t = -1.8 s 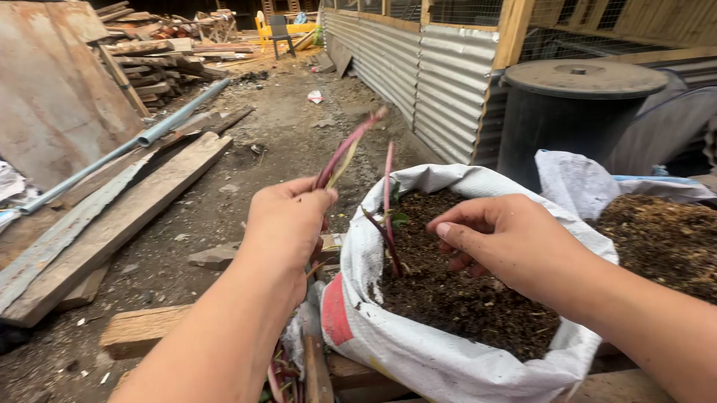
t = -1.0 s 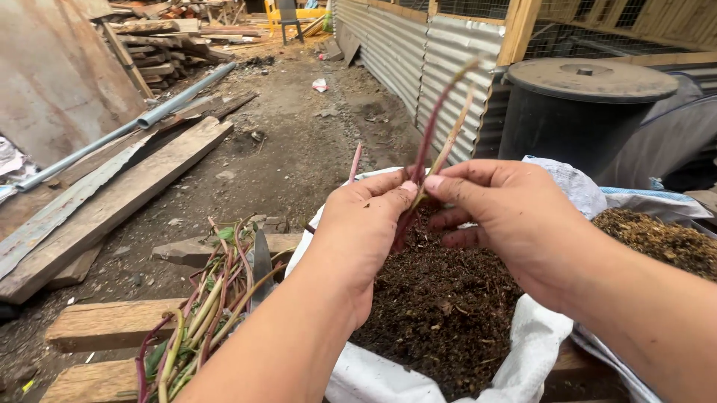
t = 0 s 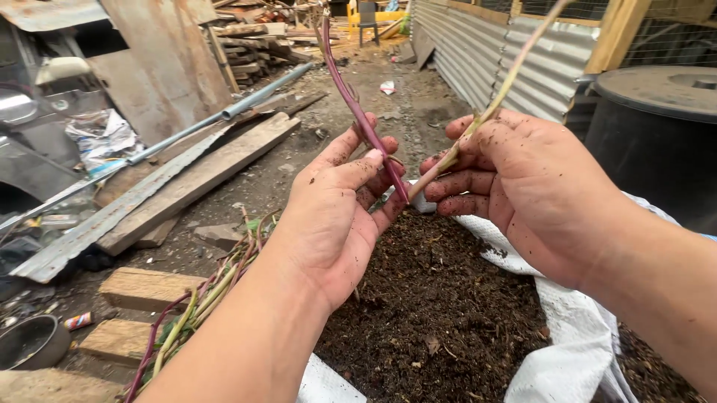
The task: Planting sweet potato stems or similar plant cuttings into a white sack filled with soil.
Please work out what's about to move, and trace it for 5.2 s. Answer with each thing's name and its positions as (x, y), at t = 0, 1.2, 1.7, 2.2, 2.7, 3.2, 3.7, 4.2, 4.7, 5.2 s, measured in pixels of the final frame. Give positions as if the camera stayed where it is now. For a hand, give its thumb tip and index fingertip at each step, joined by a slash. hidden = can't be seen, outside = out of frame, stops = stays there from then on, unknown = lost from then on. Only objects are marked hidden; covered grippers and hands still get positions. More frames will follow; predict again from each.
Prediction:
purple sweet potato cutting: (358, 114) (392, 106) (403, 98) (342, 113) (360, 105) (429, 92) (468, 94) (474, 94) (438, 197) (426, 206)
yellow-green sweet potato cutting: (484, 116) (441, 105) (419, 128) (460, 103) (458, 100) (445, 104) (482, 91) (489, 91) (449, 188) (438, 198)
left hand: (374, 154)/(375, 122) (406, 150)/(411, 131) (410, 160)/(420, 126) (353, 124)/(367, 109) (381, 124)/(397, 102) (432, 130)/(435, 108) (457, 161)/(463, 114) (448, 199)/(452, 191) (377, 353)/(360, 334) (354, 386)/(340, 371)
right hand: (473, 133)/(458, 135) (437, 161)/(411, 143) (433, 165)/(407, 146) (465, 134)/(441, 123) (466, 125)/(443, 118) (454, 129)/(435, 126) (467, 128)/(449, 133) (468, 131)/(456, 143) (407, 267)/(408, 275) (392, 266)/(392, 272)

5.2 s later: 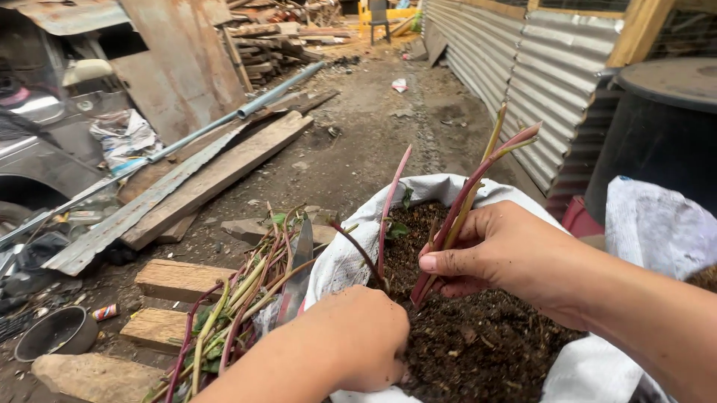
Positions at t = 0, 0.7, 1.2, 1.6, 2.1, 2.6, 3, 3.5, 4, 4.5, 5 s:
purple sweet potato cutting: (459, 204) (432, 274) (447, 275) (458, 288) (442, 267) (438, 257) (422, 241) (377, 234) (401, 247) (441, 261) (468, 314)
yellow-green sweet potato cutting: (472, 196) (442, 259) (460, 258) (479, 269) (459, 271) (452, 255) (431, 232) (364, 214) (390, 230) (434, 250) (451, 285)
left hand: (390, 375)/(375, 361) (381, 401)/(359, 389) (399, 368)/(384, 356) (386, 363)/(392, 338) (384, 356)/(388, 337) (392, 350)/(390, 328) (383, 363)/(387, 336) (376, 327)/(367, 315) (381, 341)/(372, 328) (422, 354)/(416, 333) (396, 370)/(397, 353)
right hand: (426, 261)/(424, 267) (395, 340)/(407, 344) (399, 340)/(411, 339) (405, 327)/(404, 331) (395, 325)/(395, 325) (401, 309)/(399, 313) (396, 319)/(395, 316) (392, 383)/(381, 367) (391, 396)/outside outside (393, 352)/(402, 329)

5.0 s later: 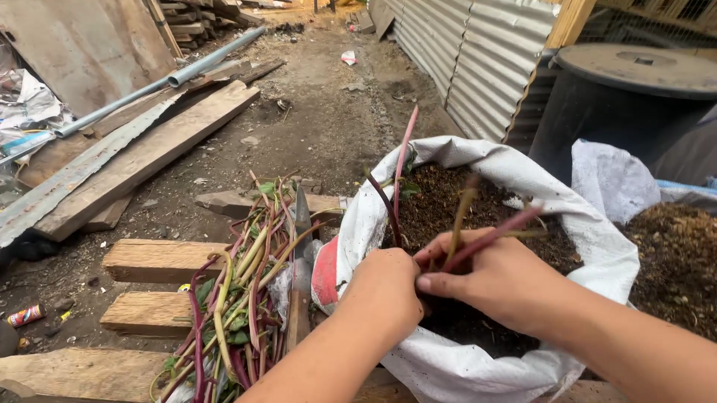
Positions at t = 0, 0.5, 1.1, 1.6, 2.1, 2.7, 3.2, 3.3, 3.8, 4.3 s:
purple sweet potato cutting: (476, 246) (446, 261) (426, 250) (414, 250) (408, 252) (398, 251) (415, 260) (416, 262) (407, 257) (396, 263)
yellow-green sweet potato cutting: (459, 224) (426, 247) (406, 238) (400, 231) (398, 226) (390, 229) (399, 232) (402, 236) (395, 236) (390, 232)
left hand: (414, 303)/(411, 290) (401, 295)/(400, 273) (407, 329)/(389, 301) (413, 311)/(406, 287) (417, 310)/(387, 286) (409, 328)/(393, 289) (394, 306)/(391, 286) (390, 300)/(401, 286) (425, 302)/(415, 278) (401, 304)/(401, 275)
right hand: (419, 284)/(419, 267) (414, 301)/(418, 286) (408, 299)/(414, 295) (426, 302)/(417, 283) (445, 304)/(431, 263) (421, 328)/(411, 260) (433, 317)/(418, 294) (432, 319)/(418, 299) (428, 321)/(412, 290) (435, 282)/(433, 272)

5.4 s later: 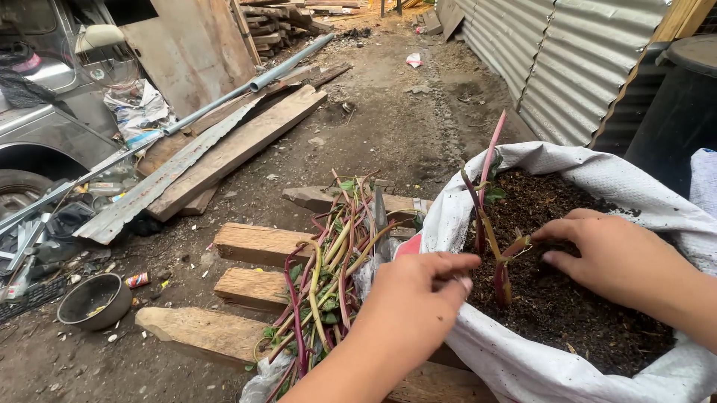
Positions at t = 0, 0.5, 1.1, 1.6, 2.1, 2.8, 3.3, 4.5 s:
slender reddish cutting with leaf: hidden hidden hidden (308, 258) (308, 238) (286, 289) (260, 277) (297, 251)
left hand: (465, 285)/(469, 261) (409, 245)/(412, 244) (362, 258)/(354, 253) (308, 284)/(302, 267) (305, 240)/(317, 238) (283, 279)/(275, 297) (260, 288)/(248, 278) (294, 242)/(306, 257)
right hand: (546, 259)/(541, 239) (539, 262)/(543, 237) (525, 261)/(523, 244) (526, 219)/(527, 207) (512, 200)/(513, 185) (512, 211)/(511, 198) (518, 220)/(516, 206) (519, 229)/(519, 217)

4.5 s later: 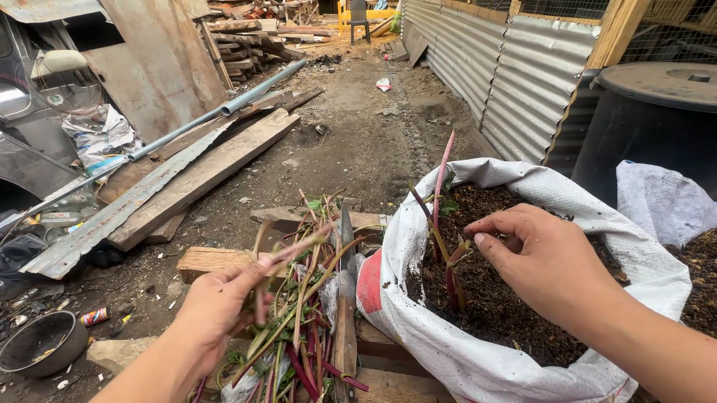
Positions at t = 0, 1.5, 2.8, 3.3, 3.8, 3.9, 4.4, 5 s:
slender reddish cutting with leaf: (264, 274) (430, 144) (537, 168) (570, 161) (529, 156) (520, 148) (493, 148) (467, 156)
thick pink cutting with sprouts: (289, 253) (441, 148) (577, 128) (589, 118) (615, 93) (615, 91) (589, 106) (603, 104)
left hand: (261, 264)/(274, 279) (446, 170)/(445, 160) (546, 160)/(551, 173) (613, 204)/(594, 171) (572, 190)/(572, 174) (563, 186)/(561, 164) (538, 161)/(505, 139) (485, 145)/(485, 148)
right hand: (472, 242)/(473, 230) (457, 215)/(456, 209) (592, 173)/(561, 179) (605, 169)/(582, 170) (621, 160)/(600, 159) (622, 159)/(603, 158) (608, 156)/(577, 163) (647, 120)/(614, 131)

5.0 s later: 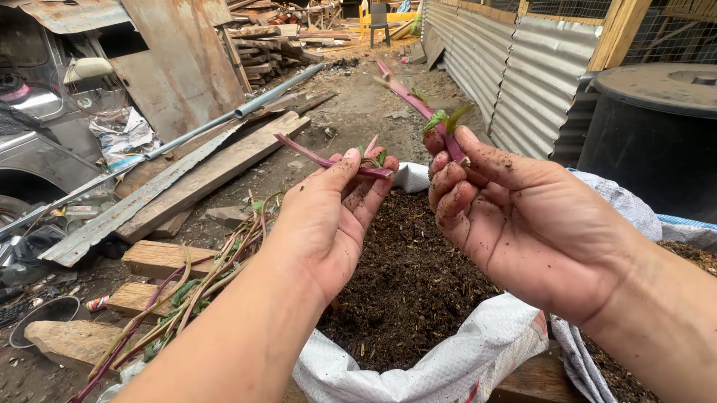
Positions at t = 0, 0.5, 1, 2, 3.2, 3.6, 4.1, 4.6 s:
slender reddish cutting with leaf: (334, 163) (344, 155) (374, 154) (440, 184) (469, 204) (490, 229) (495, 226) (497, 205)
thick pink cutting with sprouts: (428, 113) (417, 113) (399, 157) (430, 173) (465, 183) (488, 201) (490, 198) (489, 180)
left hand: (349, 153)/(355, 156) (360, 154)/(364, 142) (405, 183)/(413, 179) (430, 235)/(421, 211) (402, 347)/(402, 326) (406, 396)/(388, 342) (395, 354)/(379, 323) (432, 244)/(410, 222)
right hand: (473, 130)/(442, 141) (439, 164)/(426, 170) (418, 206)/(407, 214) (430, 258)/(432, 265) (433, 270)/(436, 279) (443, 300)/(447, 311) (451, 298)/(453, 310) (465, 279)/(468, 291)

